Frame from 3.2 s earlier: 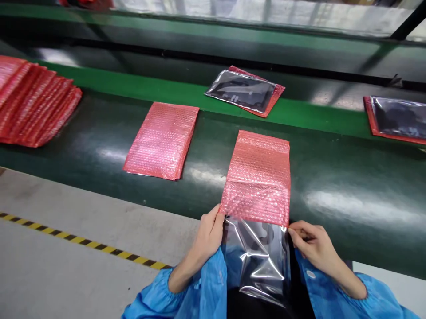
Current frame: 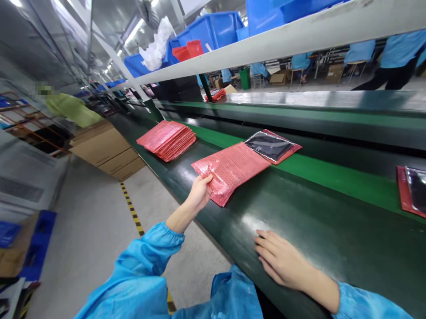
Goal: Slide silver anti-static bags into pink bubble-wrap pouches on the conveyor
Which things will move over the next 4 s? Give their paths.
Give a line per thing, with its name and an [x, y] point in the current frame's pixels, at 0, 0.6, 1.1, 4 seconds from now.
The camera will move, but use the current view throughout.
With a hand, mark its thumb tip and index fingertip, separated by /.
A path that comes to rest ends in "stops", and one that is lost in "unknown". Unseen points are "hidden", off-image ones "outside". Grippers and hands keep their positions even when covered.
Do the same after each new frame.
silver anti-static bag: [269, 144] [269, 144] [269, 144] [366, 209]
pink bubble-wrap pouch: [288, 152] [288, 152] [288, 152] [290, 178]
left hand: [215, 176]/[215, 172] [207, 187]/[197, 181] [304, 230]/[308, 224] [259, 184]/[269, 174]
right hand: [262, 260]/[253, 252] [289, 220]/[285, 216] [273, 167]/[275, 163] [418, 249]/[400, 244]

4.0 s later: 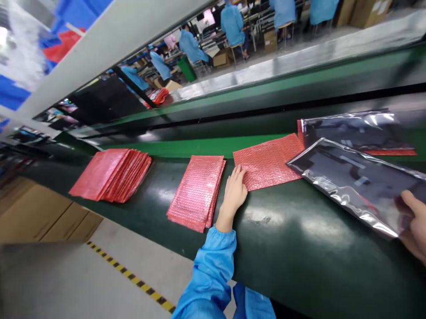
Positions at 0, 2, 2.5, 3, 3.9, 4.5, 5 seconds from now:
silver anti-static bag: [359, 184] [341, 219] [346, 210] [356, 193] [342, 202] [309, 304] [305, 315]
pink bubble-wrap pouch: [269, 162] [258, 166] [263, 166] [274, 158] [268, 164] [283, 213] [288, 224]
left hand: [242, 186]/[247, 170] [275, 195]/[277, 192] [277, 202]/[280, 197] [275, 196]/[274, 203] [298, 205]/[289, 203] [287, 268]/[279, 243] unknown
right hand: [399, 189]/[381, 187] [372, 206]/[382, 206] [373, 199]/[378, 194] [399, 191]/[405, 189] [367, 210]/[373, 213] [333, 252]/[329, 261] unknown

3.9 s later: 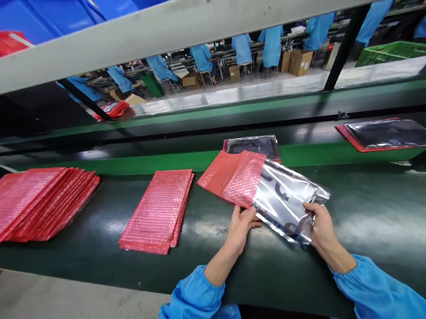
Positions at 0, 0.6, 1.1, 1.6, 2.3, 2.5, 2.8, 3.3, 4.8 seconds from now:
silver anti-static bag: [288, 201] [266, 296] [262, 307] outside hidden hidden hidden hidden hidden
pink bubble-wrap pouch: [232, 176] [246, 219] [250, 228] [255, 239] [252, 208] [238, 194] [240, 219] [157, 207] [159, 211]
silver anti-static bag: [253, 146] [253, 146] [253, 146] [253, 146] [253, 146] [253, 146] [253, 146] [253, 146] [201, 164]
left hand: [254, 207]/[249, 208] [247, 266]/[242, 248] unknown
right hand: [301, 204]/[306, 206] [280, 241]/[281, 253] unknown

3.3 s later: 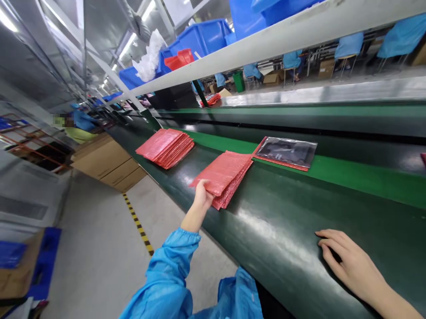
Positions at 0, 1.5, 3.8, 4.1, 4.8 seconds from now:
silver anti-static bag: [286, 152] [259, 145] hidden [349, 213] [350, 215]
pink bubble-wrap pouch: [258, 150] [258, 150] [284, 169] [274, 165] [277, 162]
left hand: [217, 176]/[218, 176] [279, 176]/[278, 175] [302, 204]/[309, 196] [294, 202]/[294, 193] [287, 196]/[288, 199]
right hand: [322, 248]/[318, 249] [294, 160]/[297, 173] unknown

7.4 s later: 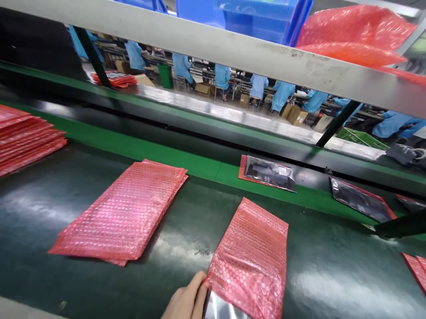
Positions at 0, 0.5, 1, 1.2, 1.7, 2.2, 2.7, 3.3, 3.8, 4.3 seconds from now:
silver anti-static bag: hidden hidden [244, 317] [274, 235] hidden hidden hidden hidden hidden hidden
pink bubble-wrap pouch: hidden hidden [243, 257] [264, 225] [273, 218] [264, 257] [135, 197] [125, 207] [128, 203] [128, 203]
silver anti-static bag: [270, 173] [270, 173] [270, 173] [270, 173] [270, 173] [270, 173] [270, 173] [270, 173] [270, 173] [219, 165]

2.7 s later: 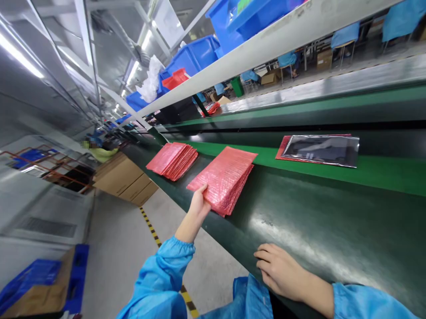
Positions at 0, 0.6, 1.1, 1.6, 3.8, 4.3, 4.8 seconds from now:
silver anti-static bag: [321, 150] [321, 150] [321, 150] [273, 148] outside outside hidden
pink bubble-wrap pouch: [282, 148] [282, 148] [282, 148] [282, 148] [327, 174] [327, 187] [315, 189]
left hand: [213, 186]/[214, 181] [211, 196]/[199, 187] [316, 205]/[323, 203] [309, 200]/[315, 194] [300, 196]/[301, 190] [302, 201]/[297, 193] [293, 203]/[293, 195]
right hand: [261, 272]/[259, 274] [266, 248]/[260, 250] [330, 161]/[343, 158] [309, 150]/[312, 155] outside outside outside

